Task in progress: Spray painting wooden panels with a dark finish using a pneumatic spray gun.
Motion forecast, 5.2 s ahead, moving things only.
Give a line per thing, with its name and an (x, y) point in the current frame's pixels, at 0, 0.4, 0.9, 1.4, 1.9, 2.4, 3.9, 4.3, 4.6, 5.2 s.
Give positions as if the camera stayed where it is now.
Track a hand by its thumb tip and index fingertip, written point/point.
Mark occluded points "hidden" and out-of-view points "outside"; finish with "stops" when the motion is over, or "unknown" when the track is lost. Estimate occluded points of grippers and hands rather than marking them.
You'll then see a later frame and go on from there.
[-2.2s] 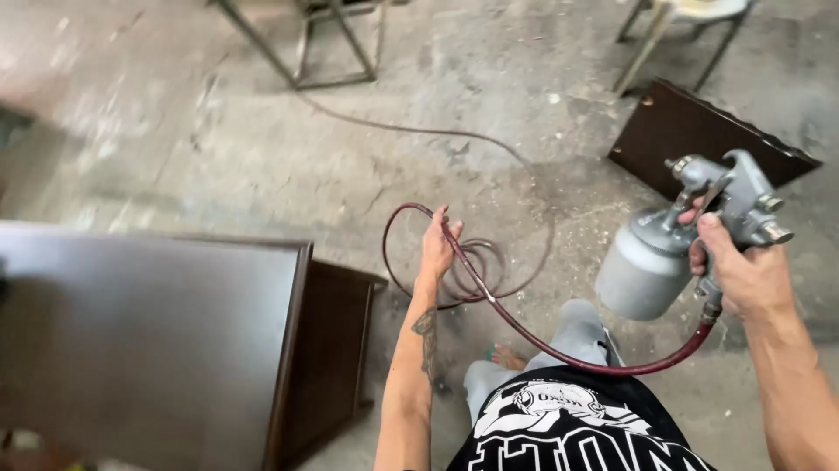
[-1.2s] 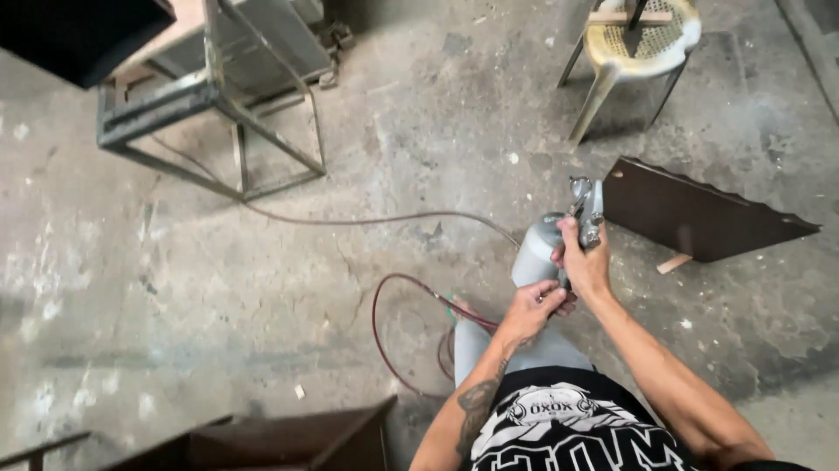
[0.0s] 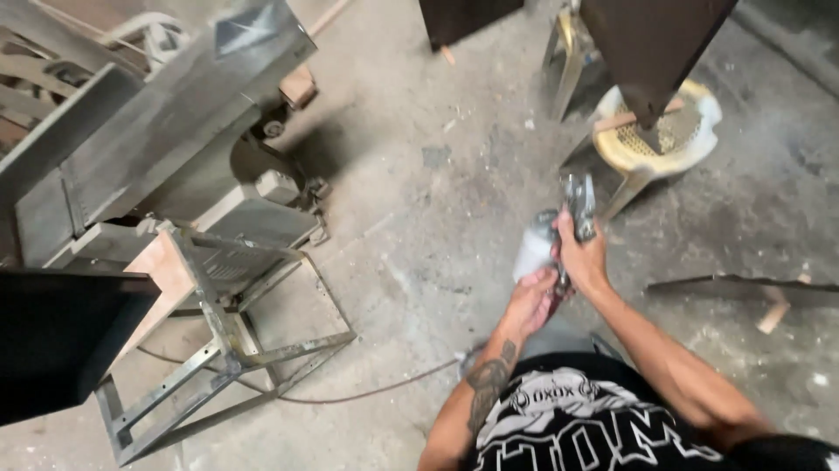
silver spray gun with paint cup: (557, 233) (518, 166) (459, 152) (449, 161) (430, 164) (459, 145) outside outside outside outside
red air hose: (413, 378) (330, 344) (436, 234) (437, 229) (437, 223) (453, 215) (426, 103) (438, 71) (466, 68) outside
left hand: (559, 270)/(561, 270) (523, 209)/(526, 213) (461, 210)/(469, 211) (403, 188)/(410, 183) (439, 143)/(451, 139) (470, 61)/(483, 62) (405, 51)/(405, 47) (424, 35)/(431, 26) (459, 23)/(462, 32) outside
right hand: (565, 213)/(557, 226) (518, 141)/(509, 153) (463, 131)/(456, 153) (449, 137)/(449, 159) (437, 154)/(439, 160) (449, 142)/(458, 145) outside outside outside outside

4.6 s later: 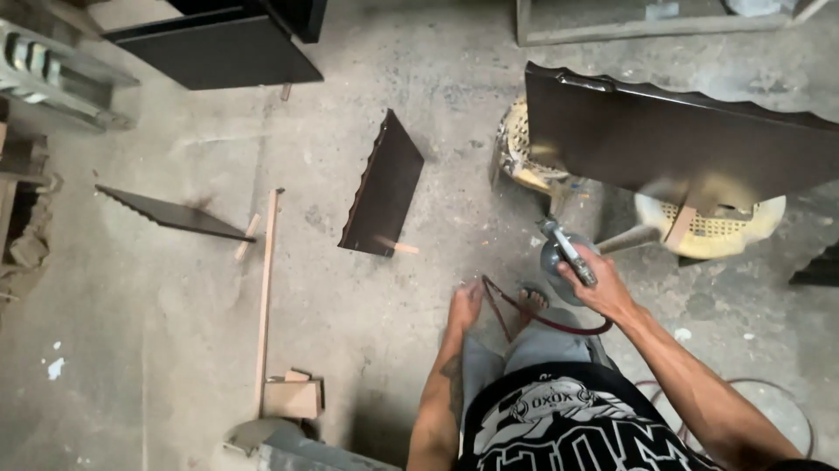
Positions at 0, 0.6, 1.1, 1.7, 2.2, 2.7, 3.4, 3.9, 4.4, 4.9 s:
silver spray gun with paint cup: (566, 256) (526, 252) (501, 259) (530, 263) (523, 251) (506, 250) (507, 251) stops
red air hose: (535, 315) (478, 307) (459, 327) (483, 319) (473, 282) stops
left hand: (484, 284)/(484, 282) (517, 207)/(515, 208) (435, 268)/(434, 274) (456, 274)/(462, 274) (492, 201)/(498, 186) (510, 178)/(515, 159) stops
right hand: (555, 265)/(561, 252) (511, 269)/(521, 257) (489, 262)/(502, 262) (524, 264)/(533, 270) (526, 251)/(521, 254) (507, 255)/(510, 251) (508, 253)/(507, 252) (510, 249)/(509, 254) (510, 250)/(508, 254) (510, 258)/(509, 258)

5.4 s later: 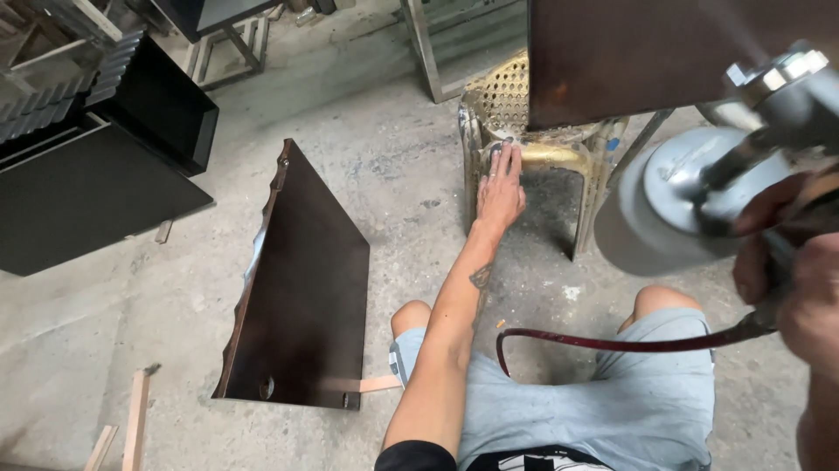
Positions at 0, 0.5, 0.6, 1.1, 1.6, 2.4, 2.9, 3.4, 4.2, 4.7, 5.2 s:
silver spray gun with paint cup: (734, 170) (690, 242) (670, 258) (723, 207) (764, 136) (665, 282) (760, 218) (796, 187) (709, 273) (704, 277) (699, 281)
red air hose: (603, 344) (587, 375) (587, 382) (612, 371) (631, 334) (593, 393) (635, 372) (650, 351) (617, 387) stops
right hand: (831, 239)/(753, 221) (712, 258)/(694, 266) (693, 272)/(669, 283) (800, 269)/(721, 265) (837, 190)/(800, 206) (668, 279)/(662, 285) (829, 284)/(751, 276) (819, 296)/(814, 262) (722, 284)/(727, 265) unknown

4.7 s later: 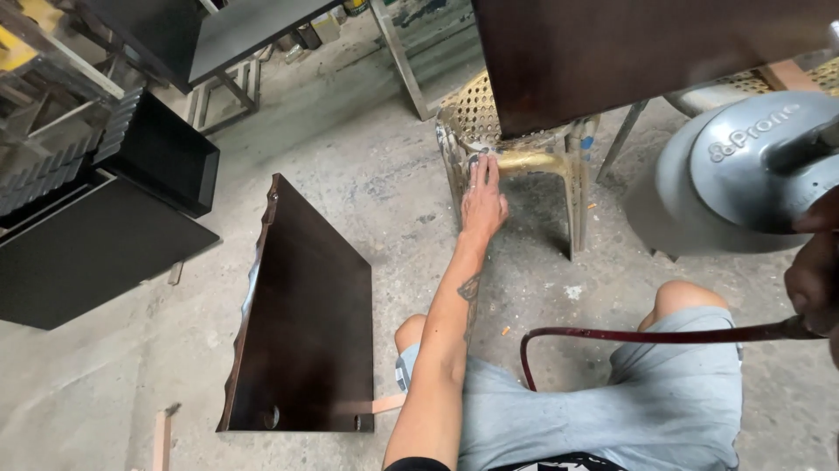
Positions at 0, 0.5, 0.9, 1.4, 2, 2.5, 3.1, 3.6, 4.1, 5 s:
silver spray gun with paint cup: (676, 267) (674, 271) (685, 274) (766, 169) (685, 272) (706, 289) (722, 259) (794, 163) (704, 282) outside
red air hose: (603, 383) (602, 381) (610, 390) (645, 338) (609, 379) (620, 384) (627, 375) (660, 334) (618, 386) (680, 322)

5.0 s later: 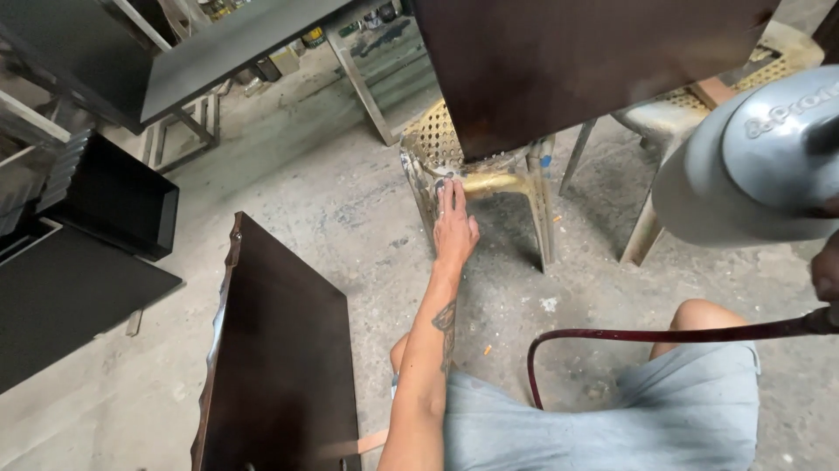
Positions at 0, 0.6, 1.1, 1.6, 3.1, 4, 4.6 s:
silver spray gun with paint cup: (767, 150) (670, 295) (748, 209) (777, 171) hidden (779, 229) (781, 248)
red air hose: (642, 336) (600, 400) (634, 364) (648, 344) hidden (644, 370) (647, 375)
right hand: (808, 284)/(789, 259) (670, 287)/(676, 288) (798, 294)/(773, 293) (826, 310)/(818, 299) unknown

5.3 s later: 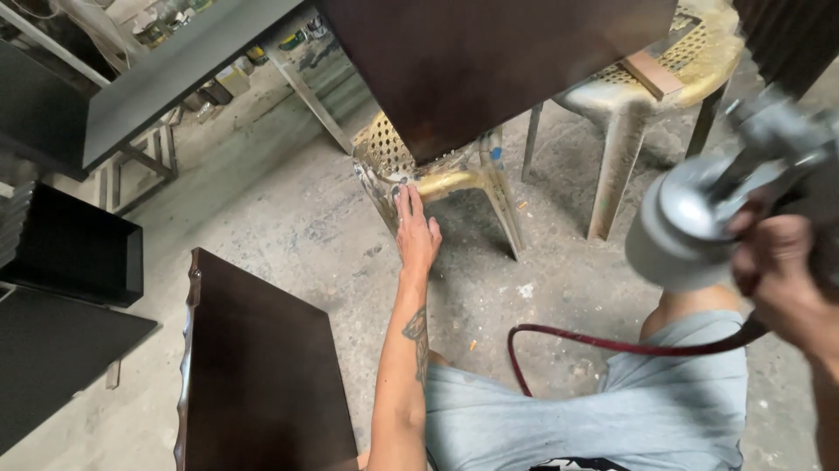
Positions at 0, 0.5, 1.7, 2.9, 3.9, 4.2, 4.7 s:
silver spray gun with paint cup: (721, 196) hidden (782, 139) (832, 86) (789, 148) (834, 92) (715, 219)
red air hose: (610, 344) hidden (638, 312) (661, 293) (636, 319) (661, 291) (610, 335)

